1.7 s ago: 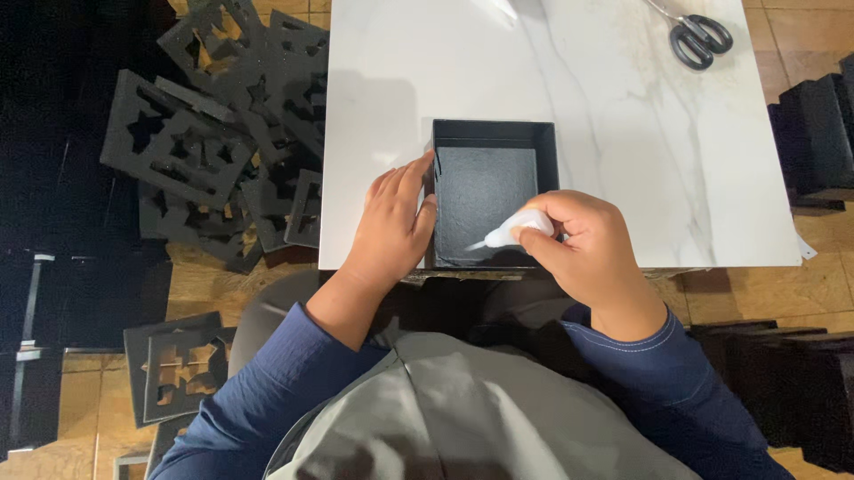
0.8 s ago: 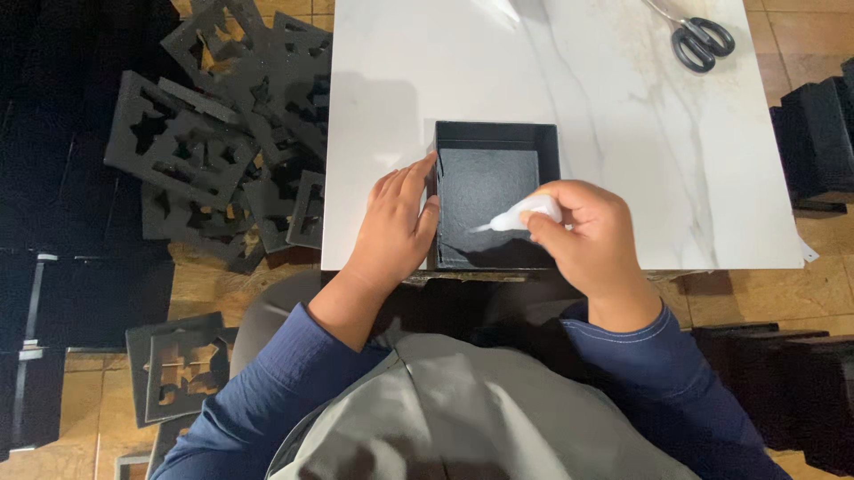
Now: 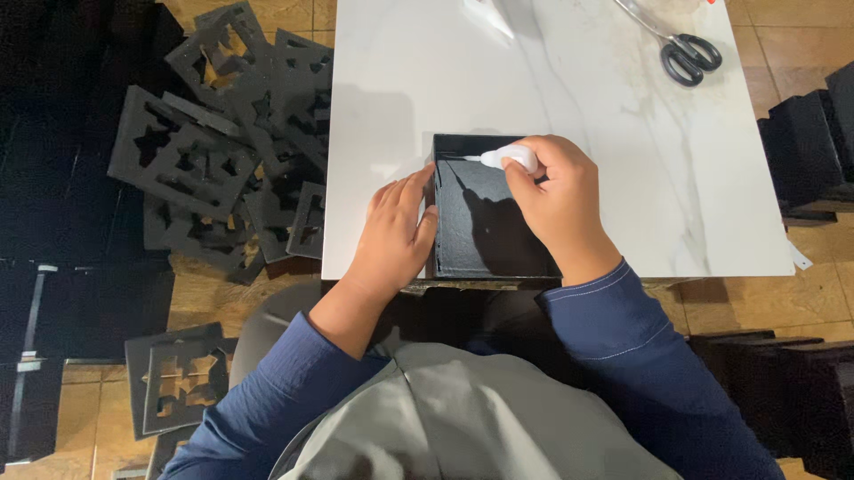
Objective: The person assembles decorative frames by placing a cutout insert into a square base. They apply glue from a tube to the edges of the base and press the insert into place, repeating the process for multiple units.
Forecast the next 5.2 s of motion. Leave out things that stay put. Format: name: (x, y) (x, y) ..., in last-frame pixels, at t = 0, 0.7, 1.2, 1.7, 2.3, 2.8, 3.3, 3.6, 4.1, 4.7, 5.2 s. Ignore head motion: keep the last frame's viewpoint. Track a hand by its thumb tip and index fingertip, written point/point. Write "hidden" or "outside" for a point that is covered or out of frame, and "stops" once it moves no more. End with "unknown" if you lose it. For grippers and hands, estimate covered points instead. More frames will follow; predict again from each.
black square box base: (495, 205) (495, 207) (495, 207) (495, 206) (493, 206) (494, 205) (493, 205) (494, 205) (493, 206) (488, 218) (499, 232)
white glue tube with thin nozzle: (514, 159) (576, 162) (593, 162) (582, 170) (592, 217) (579, 157) (582, 160) (585, 184) (623, 221) (633, 204) (623, 186)
left hand: (431, 210)/(433, 168) (431, 210)/(432, 168) (431, 211)/(431, 169) (432, 211)/(432, 168) (430, 212)/(429, 170) (431, 210)/(431, 167) (431, 211)/(431, 169) (431, 211)/(431, 169) (431, 212)/(429, 169) (432, 155)/(426, 162) (426, 237)/(411, 228)
right hand: (512, 156)/(511, 154) (574, 160)/(583, 160) (592, 160)/(602, 163) (585, 167)/(594, 174) (607, 224)/(640, 239) (580, 159)/(591, 168) (585, 159)/(596, 168) (592, 184)/(602, 199) (626, 227)/(635, 234) (644, 200)/(649, 206) (620, 189)/(632, 181)

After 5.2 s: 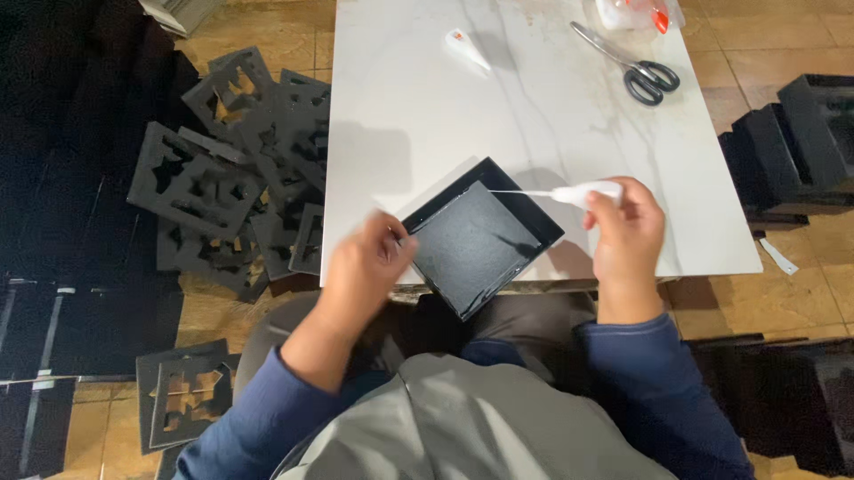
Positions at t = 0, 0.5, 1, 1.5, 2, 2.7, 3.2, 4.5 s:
black square box base: (480, 239) (473, 241) (473, 242) (472, 241) (476, 238) (475, 239) (476, 241) (472, 255)
white glue tube with thin nozzle: (590, 195) (527, 187) (522, 195) (550, 197) (585, 214) (576, 215) (647, 196) (618, 186)
left hand: (415, 245)/(401, 238) (424, 254)/(412, 220) (424, 258)/(410, 222) (423, 256)/(410, 222) (421, 259)/(409, 220) (421, 256)/(408, 222) (412, 248)/(409, 221) (420, 246)/(407, 205)
right hand: (588, 197)/(597, 190) (528, 185)/(531, 185) (521, 191)/(526, 191) (551, 196)/(558, 198) (591, 218)/(597, 226) (578, 213)/(583, 217) (650, 202)/(652, 184) (612, 195)/(626, 182)

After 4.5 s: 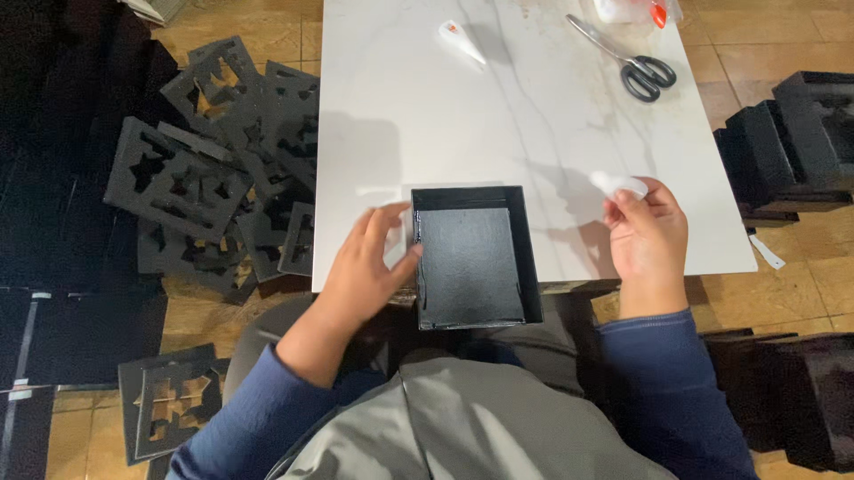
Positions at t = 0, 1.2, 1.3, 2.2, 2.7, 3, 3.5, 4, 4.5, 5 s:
black square box base: (474, 257) (475, 258) (476, 258) (474, 259) (477, 257) (476, 256) (475, 258) (478, 260) (472, 200) (475, 201)
white glue tube with thin nozzle: (621, 185) (535, 205) (513, 203) (555, 201) (641, 199) (642, 178) (630, 184) stops
left hand: (420, 248)/(406, 206) (416, 246)/(413, 199) (416, 246)/(413, 198) (417, 245)/(413, 199) (414, 245)/(412, 198) (413, 241)/(411, 197) (417, 249)/(408, 201) (426, 272)/(413, 248) (422, 240)/(411, 195) (171, 235)/(147, 227)
right hand: (615, 195)/(629, 181) (535, 198)/(534, 198) (508, 199)/(514, 198) (553, 199)/(556, 200) (642, 207)/(656, 203) (635, 191)/(647, 182) (616, 196)/(639, 191) (559, 252)/(552, 246) (533, 187)/(536, 180) (224, 291)/(224, 286)

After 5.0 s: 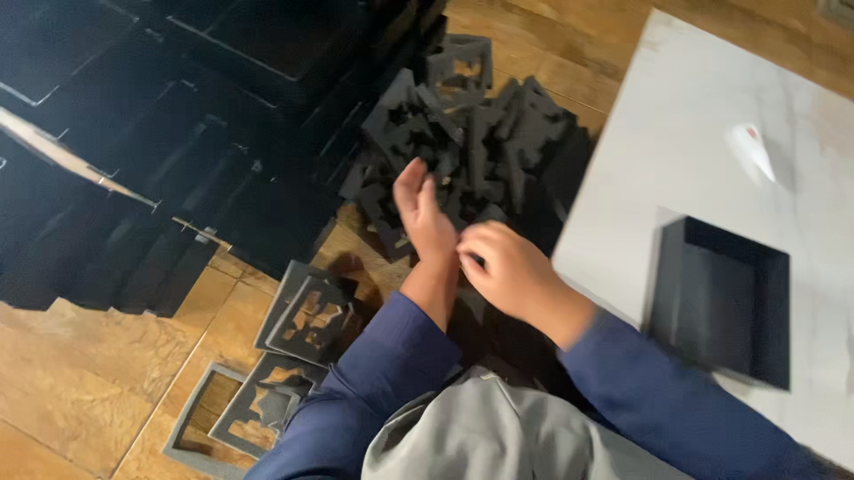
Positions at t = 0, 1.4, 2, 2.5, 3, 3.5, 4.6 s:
black square box base: (721, 301) (721, 301) (721, 301) (721, 301) (722, 293) (745, 301) (721, 307)
gray foam insert with star cutout: hidden (577, 233) (762, 313) (745, 317) (739, 300) (765, 307) (739, 314)
left hand: (429, 184)/(416, 169) (494, 228)/(468, 172) (694, 320)/(685, 267) (692, 318)/(695, 275) (705, 298)/(692, 251) (695, 350)/(721, 322) (694, 373)/(675, 346)
right hand: (462, 256)/(459, 252) (533, 315)/(548, 283) (810, 384)/(846, 354) (798, 361)/(801, 337) (797, 336)/(797, 320) (806, 366)/(817, 338) (745, 388)/(743, 383)

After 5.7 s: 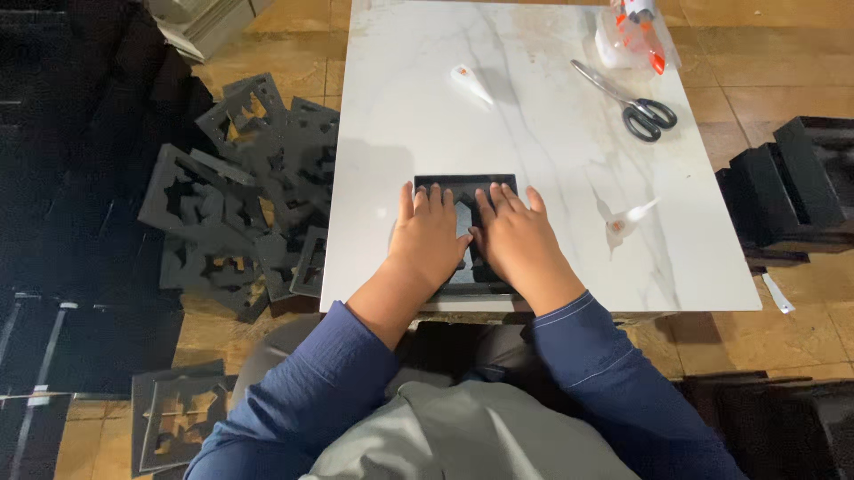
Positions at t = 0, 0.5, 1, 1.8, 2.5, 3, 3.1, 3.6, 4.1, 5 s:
left hand: (472, 238)/(447, 195) (469, 231)/(445, 195) (466, 230)/(443, 197) (467, 237)/(459, 193) (468, 233)/(457, 196) (442, 194)/(432, 175) (437, 194)/(429, 177) (437, 194)/(427, 167) (454, 252)/(428, 224) (453, 268)/(430, 229)
right hand: (473, 230)/(479, 195) (473, 228)/(477, 194) (484, 222)/(478, 195) (481, 223)/(472, 202) (479, 229)/(473, 202) (488, 192)/(494, 170) (488, 197)/(492, 178) (494, 194)/(496, 165) (490, 239)/(498, 215) (514, 237)/(510, 217)

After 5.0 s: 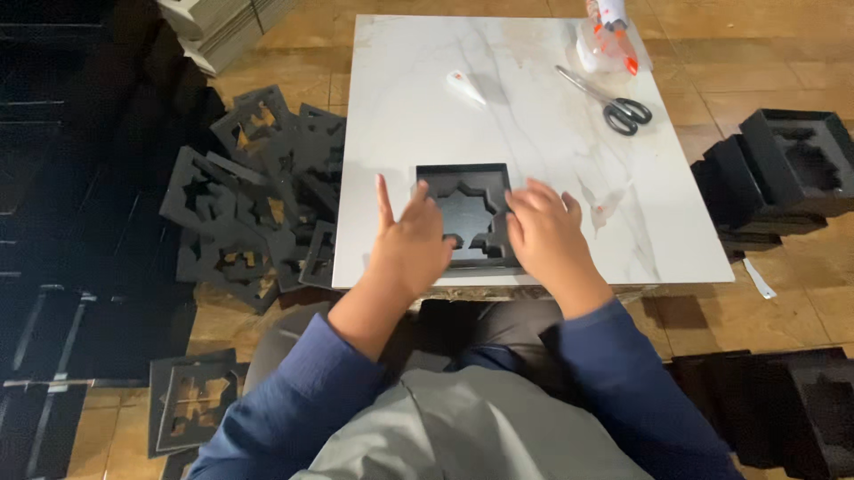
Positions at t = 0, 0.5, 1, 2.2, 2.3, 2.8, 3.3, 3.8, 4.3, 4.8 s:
left hand: (456, 242)/(434, 210) (464, 257)/(437, 232) (468, 276)/(444, 242) (452, 274)/(457, 265) (446, 275)/(450, 261) (448, 269)/(457, 262) (455, 282)/(456, 272) (458, 280)/(452, 271) (431, 279)/(431, 272) (462, 213)/(445, 199)
right hand: (510, 216)/(506, 199) (482, 250)/(501, 236) (493, 271)/(496, 250) (484, 280)/(485, 271) (492, 280)/(498, 265) (487, 284)/(488, 266) (478, 279)/(486, 275) (472, 285)/(481, 276) (501, 276)/(510, 280) (492, 296)/(503, 282)

